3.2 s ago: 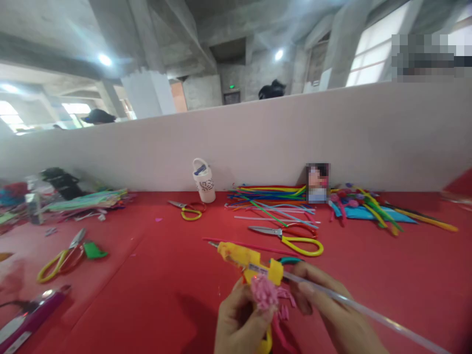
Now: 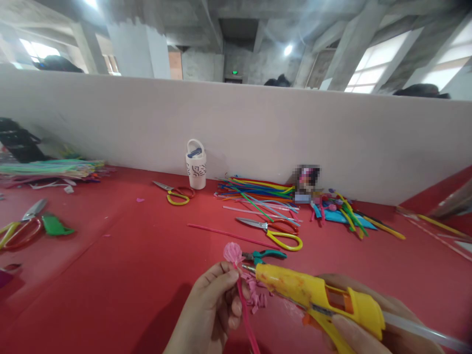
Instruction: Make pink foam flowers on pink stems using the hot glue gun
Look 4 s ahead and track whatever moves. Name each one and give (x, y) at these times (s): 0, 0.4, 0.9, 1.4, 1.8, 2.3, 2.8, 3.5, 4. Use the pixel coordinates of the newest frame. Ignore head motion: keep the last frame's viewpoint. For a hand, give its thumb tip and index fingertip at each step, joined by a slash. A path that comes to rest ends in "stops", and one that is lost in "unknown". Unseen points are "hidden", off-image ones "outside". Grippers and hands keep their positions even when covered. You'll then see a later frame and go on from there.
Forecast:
yellow hot glue gun: hidden hidden hidden hidden (340, 291) (335, 301) (340, 299) stops
pink foam flower on a pink stem: (234, 256) (235, 255) (239, 259) (226, 246) (232, 249) (236, 251) (240, 258) (243, 262) (244, 262)
left hand: (242, 269)/(233, 276) (246, 271)/(234, 276) (238, 280)/(234, 285) (230, 265)/(225, 270) (235, 267)/(229, 268) (239, 266)/(232, 272) (243, 274)/(235, 280) (244, 277)/(238, 282) (249, 278)/(248, 279)

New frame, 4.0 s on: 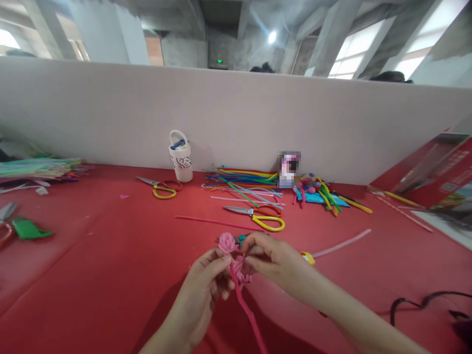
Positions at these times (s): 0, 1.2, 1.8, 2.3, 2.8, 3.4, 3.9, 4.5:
pink foam flower on a pink stem: (227, 244) (230, 249) (230, 249) (230, 250) (226, 253) (183, 220) (197, 222) (240, 246)
left hand: (232, 257)/(231, 259) (234, 261)/(232, 268) (232, 261)/(232, 266) (234, 262)/(232, 270) (227, 263)/(232, 257) (189, 231)/(187, 229) (204, 237)/(200, 238) (250, 261)/(245, 265)
right hand: (248, 259)/(242, 257) (239, 252)/(239, 268) (240, 254)/(240, 260) (239, 255)/(239, 268) (267, 255)/(269, 276) (229, 310)/(227, 311) (240, 281)/(232, 286) (254, 292)/(258, 305)

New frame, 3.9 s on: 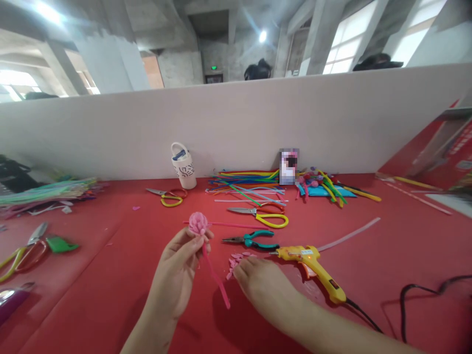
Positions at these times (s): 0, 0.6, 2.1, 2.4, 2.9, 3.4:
pink foam flower on a pink stem: (198, 224) (239, 243) (254, 278) stops
small pink foam petal: hidden (252, 277) (267, 279) (267, 278) hidden hidden
left hand: (204, 237)/(201, 239) (248, 256)/(245, 260) (254, 279)/(260, 277) (256, 279)/(262, 272) (255, 278)/(262, 272) (257, 276)/(261, 269)
right hand: (246, 277)/(239, 283) (255, 284)/(260, 295) (265, 281)/(263, 286) (266, 280)/(265, 286) (271, 268)/(273, 287) (271, 264)/(284, 296)

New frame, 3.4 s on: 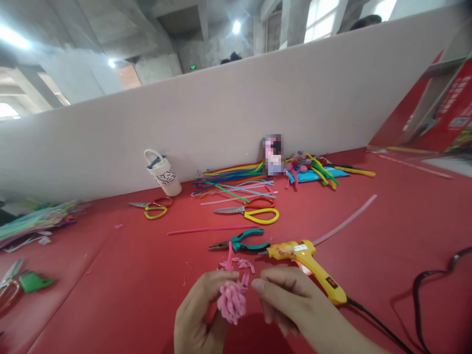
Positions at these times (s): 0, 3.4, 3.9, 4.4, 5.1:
pink foam flower on a pink stem: (232, 302) hidden hidden (231, 293) (222, 285)
right hand: (247, 278)/(266, 316) (244, 297)/(250, 311) (243, 295)/(248, 311) (246, 289)/(255, 314) (252, 284)/(248, 283)

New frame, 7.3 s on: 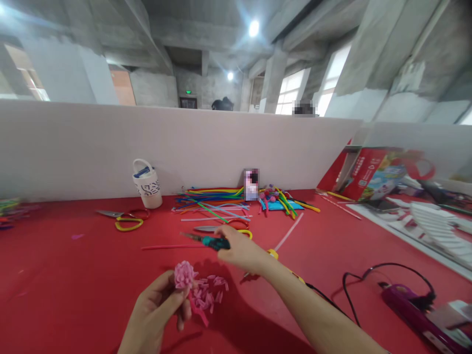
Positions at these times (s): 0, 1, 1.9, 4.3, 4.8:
pink foam flower on a pink stem: (184, 275) (202, 308) (232, 272) (198, 292) (194, 298)
teal-handled pliers: (211, 242) (225, 285) (251, 252) (259, 323) (262, 312)
left hand: (195, 284)/(194, 282) (186, 312)/(198, 304) (150, 260)/(135, 297) (196, 297)/(193, 274) (189, 297)/(190, 263)
right hand: (219, 250)/(214, 238) (207, 324)/(205, 314) (236, 275)/(234, 276) (266, 332)/(258, 346) (266, 327)/(264, 343)

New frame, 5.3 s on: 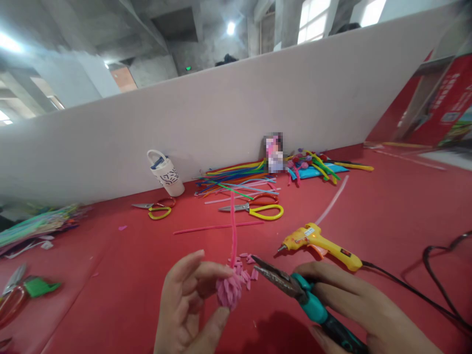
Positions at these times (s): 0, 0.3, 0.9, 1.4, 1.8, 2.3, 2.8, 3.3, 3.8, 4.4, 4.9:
pink foam flower on a pink stem: (229, 289) (219, 275) (220, 295) (200, 228) (209, 227) (232, 189) (237, 184) (232, 183) (242, 174) (243, 173) (231, 190)
teal-handled pliers: (310, 302) (296, 286) (287, 303) stops
left hand: (232, 302)/(200, 257) (216, 275)/(188, 246) (206, 288)/(211, 250) (188, 235)/(188, 225) (203, 224)/(208, 206) (208, 226)/(213, 203) (212, 226)/(212, 200) (213, 224)/(210, 208) (216, 212)/(214, 226) (217, 215)/(214, 229) (227, 218)/(234, 212)
right hand: (309, 312)/(307, 326) (304, 313)/(300, 321) (260, 288)/(244, 282) (217, 229)/(217, 236) (228, 224)/(232, 229) (237, 199)/(240, 215) (242, 198)/(250, 208) (238, 195)/(245, 207) (248, 186)/(248, 198) (251, 185)/(251, 196) (237, 202)/(244, 211)

